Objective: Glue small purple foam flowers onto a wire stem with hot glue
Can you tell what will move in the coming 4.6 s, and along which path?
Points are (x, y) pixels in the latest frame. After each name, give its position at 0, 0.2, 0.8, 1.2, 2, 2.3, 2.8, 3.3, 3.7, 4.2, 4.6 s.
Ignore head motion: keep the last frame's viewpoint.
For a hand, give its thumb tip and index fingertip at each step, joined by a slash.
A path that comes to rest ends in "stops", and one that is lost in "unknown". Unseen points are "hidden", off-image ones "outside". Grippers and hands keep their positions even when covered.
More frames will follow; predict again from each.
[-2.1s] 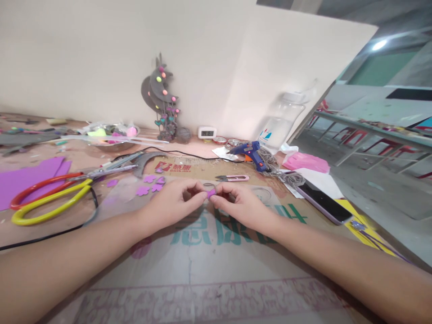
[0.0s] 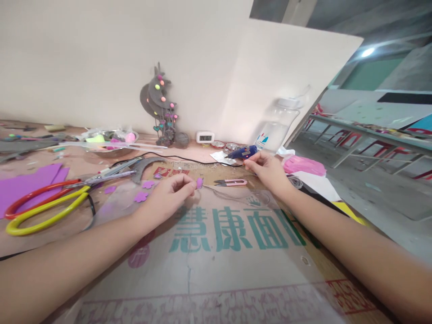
pink thread snips: (232, 183) (232, 183) (229, 183) (229, 182) (220, 193) (220, 193) (217, 193) (217, 193) (217, 193) (216, 198) (210, 219)
right hand: (245, 161)/(249, 164) (236, 171)/(238, 178) (233, 176)/(235, 182) (230, 184)/(230, 180) (221, 199)/(216, 188) (218, 200)/(216, 189) (216, 201)/(214, 190) (216, 201)/(215, 191) (216, 201)/(216, 192) (216, 205)/(213, 194) (212, 229)/(207, 209)

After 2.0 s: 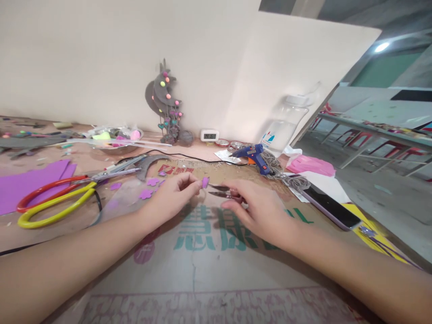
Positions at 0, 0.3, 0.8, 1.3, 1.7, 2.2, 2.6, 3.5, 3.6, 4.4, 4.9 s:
purple foam flower on thin grey stem: (205, 182) (206, 183) (207, 185) (208, 185) (208, 185) (208, 187) (207, 184) (213, 196) (213, 197) (214, 195) (210, 191)
pink thread snips: (226, 193) (225, 193) (222, 192) (223, 192) (222, 192) (222, 197) (216, 218) (221, 221) stops
left hand: (204, 182)/(198, 193) (204, 184)/(198, 195) (207, 185)/(200, 197) (206, 186)/(200, 197) (206, 186)/(200, 197) (207, 185)/(200, 198) (205, 184)/(199, 194) (213, 202)/(209, 210) (214, 203)/(209, 210) (211, 195)/(212, 203) (208, 193)/(203, 202)
right hand: (226, 199)/(221, 187) (224, 199)/(221, 188) (221, 201)/(219, 189) (222, 200)/(220, 190) (222, 200)/(221, 191) (221, 204)/(218, 193) (217, 228)/(212, 208) (217, 198)/(215, 202) (217, 199)/(215, 201) (220, 196)/(217, 199) (224, 191)/(215, 186)

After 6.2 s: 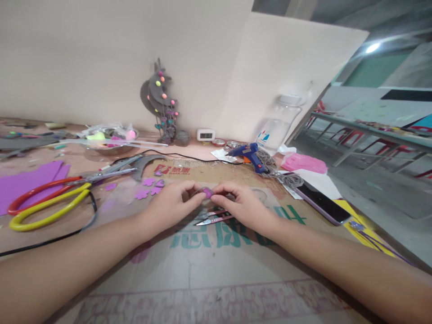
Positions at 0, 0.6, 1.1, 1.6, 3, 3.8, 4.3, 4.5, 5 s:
left hand: (206, 194)/(202, 202) (206, 197)/(207, 192) (203, 196)/(203, 198) (206, 192)/(205, 186) (203, 189)/(202, 195) (209, 199)/(204, 206) (206, 197)/(200, 206) (207, 199)/(201, 207) (207, 195)/(203, 203)
right hand: (212, 197)/(209, 199) (211, 197)/(212, 202) (212, 194)/(213, 199) (213, 194)/(213, 200) (217, 190)/(218, 200) (212, 197)/(211, 201) stops

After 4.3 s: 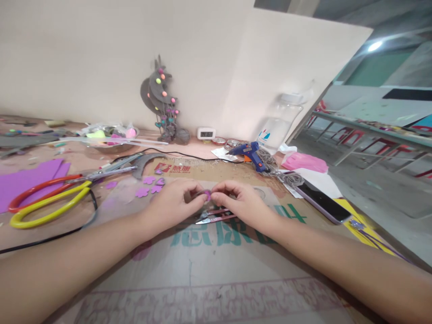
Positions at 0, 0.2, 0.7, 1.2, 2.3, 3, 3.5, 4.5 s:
left hand: (207, 196)/(201, 205) (208, 197)/(202, 206) (208, 193)/(203, 202) (208, 195)/(202, 202) (207, 193)/(199, 196) (205, 188)/(202, 196) (207, 191)/(203, 199) (203, 189)/(200, 197)
right hand: (212, 195)/(212, 198) (211, 197)/(211, 201) (213, 194)/(213, 199) (215, 192)/(215, 199) (215, 189)/(217, 194) (215, 191)/(211, 184) (215, 192)/(210, 196) (250, 157)/(249, 160)

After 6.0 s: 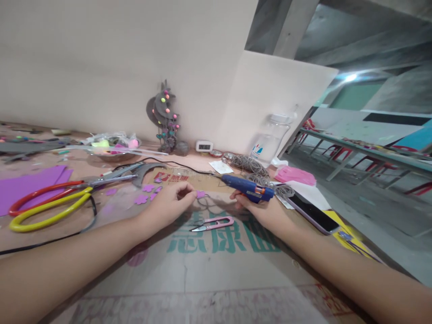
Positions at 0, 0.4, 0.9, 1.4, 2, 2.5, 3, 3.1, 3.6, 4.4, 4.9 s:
blue hot glue gun: (248, 188) (240, 197) (239, 201) (239, 200) (239, 200) (239, 200) (238, 201) (238, 202) (238, 202) (238, 199) (239, 163)
right hand: (238, 194)/(237, 196) (233, 205)/(231, 201) (230, 209)/(232, 208) (229, 207)/(230, 204) (230, 207)/(231, 204) (230, 206)/(230, 203) (228, 210)/(238, 211) (229, 210)/(238, 211) (228, 210)/(239, 210) (228, 207)/(230, 202) (230, 171)/(229, 165)

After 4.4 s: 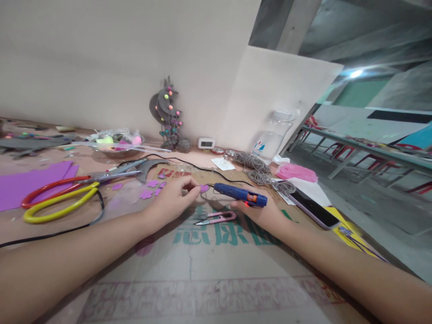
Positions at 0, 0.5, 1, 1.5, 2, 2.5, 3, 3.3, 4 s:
blue hot glue gun: (241, 194) (242, 160) (213, 146) (226, 136) (219, 147) (212, 144) (214, 152) stops
right hand: (231, 202)/(233, 198) (233, 167)/(231, 162) (207, 150)/(206, 151) (219, 137)/(221, 145) (213, 153)/(212, 155) (204, 142)/(203, 149) (212, 159)/(216, 158) (229, 152)/(230, 147) (218, 185)/(215, 165)

